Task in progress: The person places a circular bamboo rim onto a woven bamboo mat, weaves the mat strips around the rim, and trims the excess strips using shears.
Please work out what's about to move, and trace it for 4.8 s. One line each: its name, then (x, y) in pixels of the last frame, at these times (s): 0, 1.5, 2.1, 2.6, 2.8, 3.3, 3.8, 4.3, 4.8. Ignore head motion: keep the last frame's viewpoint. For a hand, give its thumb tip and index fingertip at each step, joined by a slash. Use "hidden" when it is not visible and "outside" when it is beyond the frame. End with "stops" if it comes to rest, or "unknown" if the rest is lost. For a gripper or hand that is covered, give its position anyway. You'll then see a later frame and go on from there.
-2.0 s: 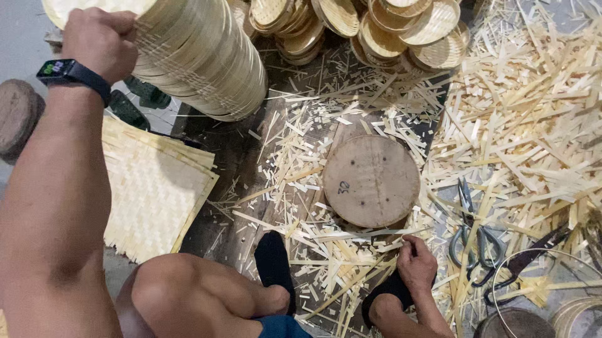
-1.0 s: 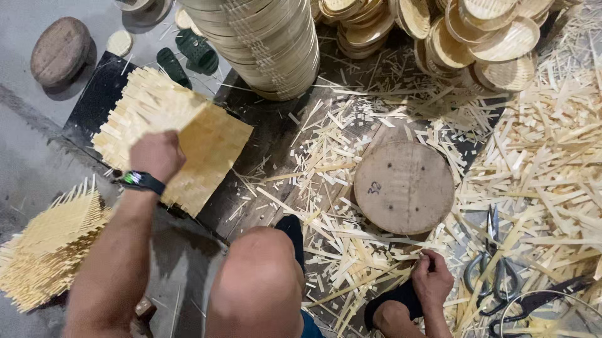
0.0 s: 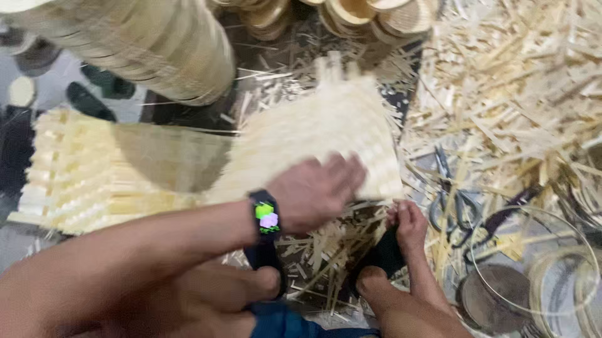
square woven bamboo mat: (310, 141) (339, 157) (364, 152) stops
circular bamboo rim: (534, 261) (547, 287) (437, 183) (403, 218) (387, 216) (391, 232) (397, 257) (383, 176) (376, 160)
left hand: (335, 193)/(353, 167) (305, 155)/(284, 137) (367, 102)/(381, 118) (367, 152)/(374, 163) (375, 170)/(365, 191) (361, 160)/(369, 176) (378, 135)/(361, 182) (319, 116)/(342, 126) (310, 101)/(310, 122)
right hand: (402, 205)/(395, 201) (482, 277)/(493, 271) (488, 279)/(477, 264) (434, 172)/(428, 157) (421, 192)/(414, 179) (400, 171)/(406, 166) (377, 184)/(381, 181) (483, 140)/(462, 143) (488, 154)/(457, 161)

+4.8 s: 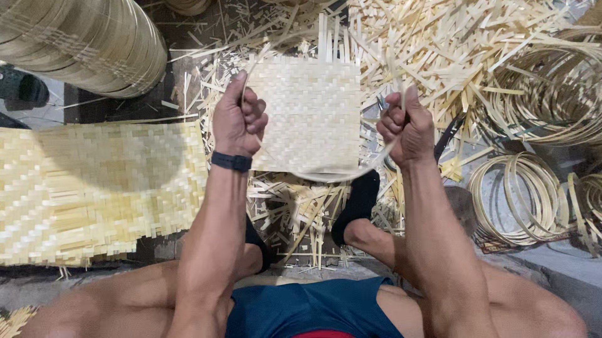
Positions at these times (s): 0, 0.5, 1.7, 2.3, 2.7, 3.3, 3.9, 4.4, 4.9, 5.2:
circular bamboo rim: (325, 117) (305, 70) (318, 106) (307, 117) (308, 125) (309, 127) (310, 130) (312, 125) (313, 122) (309, 129)
left hand: (236, 73)/(243, 96) (243, 118)/(264, 137) (237, 97)/(244, 115) (251, 114)/(249, 111) (260, 133)/(254, 124) (262, 134)/(256, 129) (260, 137)/(256, 131) (292, 89)/(287, 76) (306, 75)/(306, 71) (305, 78)/(303, 85)
right hand: (419, 90)/(394, 103) (365, 120)/(343, 120) (398, 102)/(386, 128) (359, 120)/(362, 116) (356, 128)/(359, 123) (355, 129)/(359, 125) (356, 130)/(359, 127) (282, 175)/(288, 140) (293, 135)/(292, 128) (318, 80)/(317, 78)

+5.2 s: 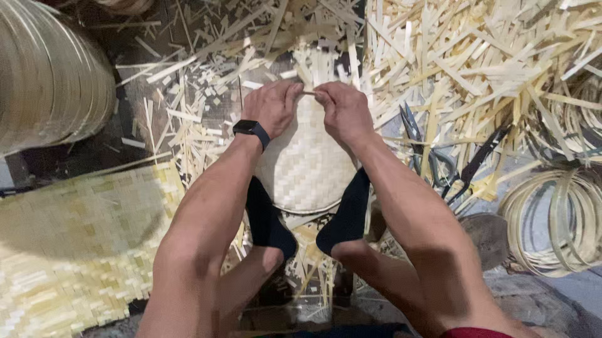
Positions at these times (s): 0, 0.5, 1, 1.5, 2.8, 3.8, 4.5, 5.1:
square woven bamboo mat: (309, 152) (309, 152) (309, 152) (309, 152) (315, 174) (327, 180) (310, 174) (310, 175)
circular bamboo rim: (309, 152) (304, 154) (301, 155) (284, 153) (312, 170) (316, 177) (307, 168) (307, 167)
gray-handled metal shears: (423, 150) (423, 150) (423, 150) (423, 150) (423, 150) (422, 165) (435, 180) (417, 187)
left hand: (300, 88)/(297, 92) (298, 88)/(282, 103) (265, 99)/(259, 119) (202, 152)/(204, 158) (265, 159)/(241, 145) (304, 184)/(289, 151) (326, 199)/(342, 172) (334, 196)/(341, 167)
right hand: (318, 93)/(316, 89) (338, 100)/(340, 113) (344, 103)/(339, 116) (439, 135)/(441, 138) (387, 170)/(380, 164) (410, 170)/(418, 158) (416, 193)/(419, 202) (403, 198)/(403, 206)

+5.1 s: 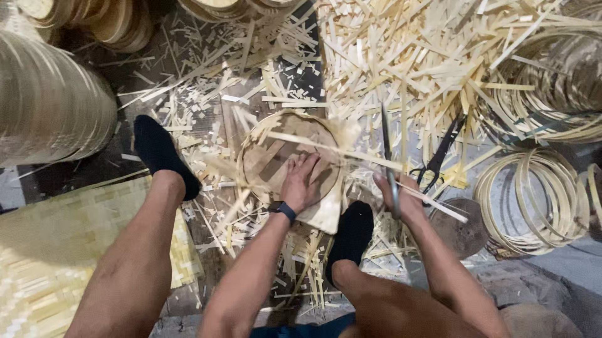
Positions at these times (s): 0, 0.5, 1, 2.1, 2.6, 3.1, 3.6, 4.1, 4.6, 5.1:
circular bamboo rim: (291, 161) (296, 162) (295, 162) (293, 168) (288, 172) (290, 168) (298, 173) stops
round wooden mold marked 30: (291, 161) (296, 162) (296, 162) (294, 168) (290, 172) (291, 168) (299, 173) stops
gray-handled metal shears: (389, 167) (367, 178) (371, 159) (338, 134) (348, 142) (354, 141) (382, 152) (366, 145) (360, 141) (348, 141)
left hand: (315, 184)/(318, 156) (318, 184)/(319, 149) (313, 189)/(325, 158) (312, 202)/(319, 188) (304, 205)/(310, 196) (325, 166)/(289, 142) (333, 179)/(298, 146) (330, 190)/(305, 153) (319, 204)/(312, 159) (314, 192)/(327, 163)
right hand: (375, 178)/(380, 188) (372, 184)/(380, 188) (370, 172)/(388, 164) (359, 140)/(367, 136) (363, 147)/(369, 141) (363, 153)/(373, 148) (376, 165)/(398, 149) (381, 156)/(384, 147) (371, 148)/(377, 138) (366, 156)/(370, 153)

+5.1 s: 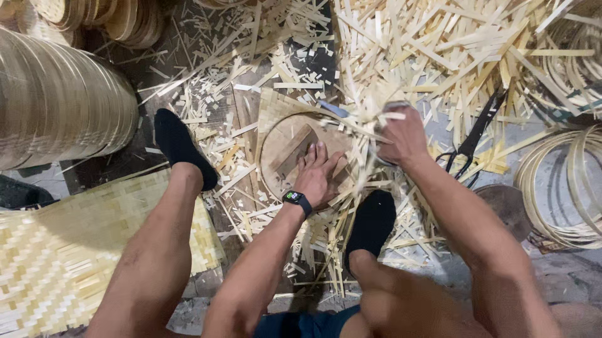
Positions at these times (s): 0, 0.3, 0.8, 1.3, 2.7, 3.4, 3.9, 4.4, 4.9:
gray-handled metal shears: (365, 125) (396, 131) (389, 131) (370, 127) (440, 129) (452, 112) stops
left hand: (329, 179)/(342, 149) (337, 188)/(343, 169) (330, 194)/(340, 186) (316, 204)/(332, 199) (347, 180)/(319, 137) (331, 118)/(325, 115) (268, 124)/(264, 132) (272, 155)/(268, 154) (282, 184)/(281, 187)
right hand: (387, 140)/(391, 137) (401, 136)/(409, 130) (396, 135)/(404, 128) (394, 135)/(398, 120) (427, 91)/(432, 85) (359, 157)/(363, 159) (476, 55)/(490, 41) (365, 164)/(369, 161) (360, 174)/(362, 183)

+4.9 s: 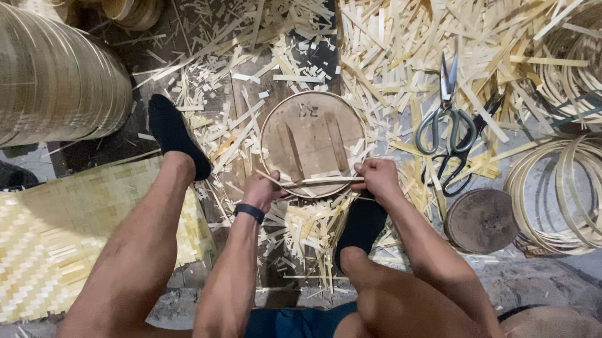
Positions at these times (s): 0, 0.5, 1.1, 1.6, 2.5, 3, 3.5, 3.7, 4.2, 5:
square woven bamboo mat: (313, 145) (314, 132) (322, 118) (256, 112) (301, 138) (298, 131) outside outside outside outside
circular bamboo rim: (313, 145) (314, 132) (325, 120) (256, 112) (301, 138) (298, 131) outside outside outside outside
round wooden mold marked 30: (313, 145) (314, 132) (333, 126) (388, 148) (313, 131) stops
left hand: (277, 172)/(276, 175) (288, 176)/(287, 176) (304, 148)/(297, 121) (186, 95)/(196, 123) (255, 68)/(263, 63) (343, 171)/(345, 147) (126, 99)/(134, 63) outside outside outside
right hand: (354, 164)/(356, 174) (353, 157)/(354, 162) (318, 147)/(323, 142) (412, 170)/(400, 143) (349, 186)/(351, 199) (363, 177)/(363, 176) (354, 188)/(356, 183) (353, 189)/(354, 184) (352, 184)/(354, 180) (354, 184)/(355, 179)

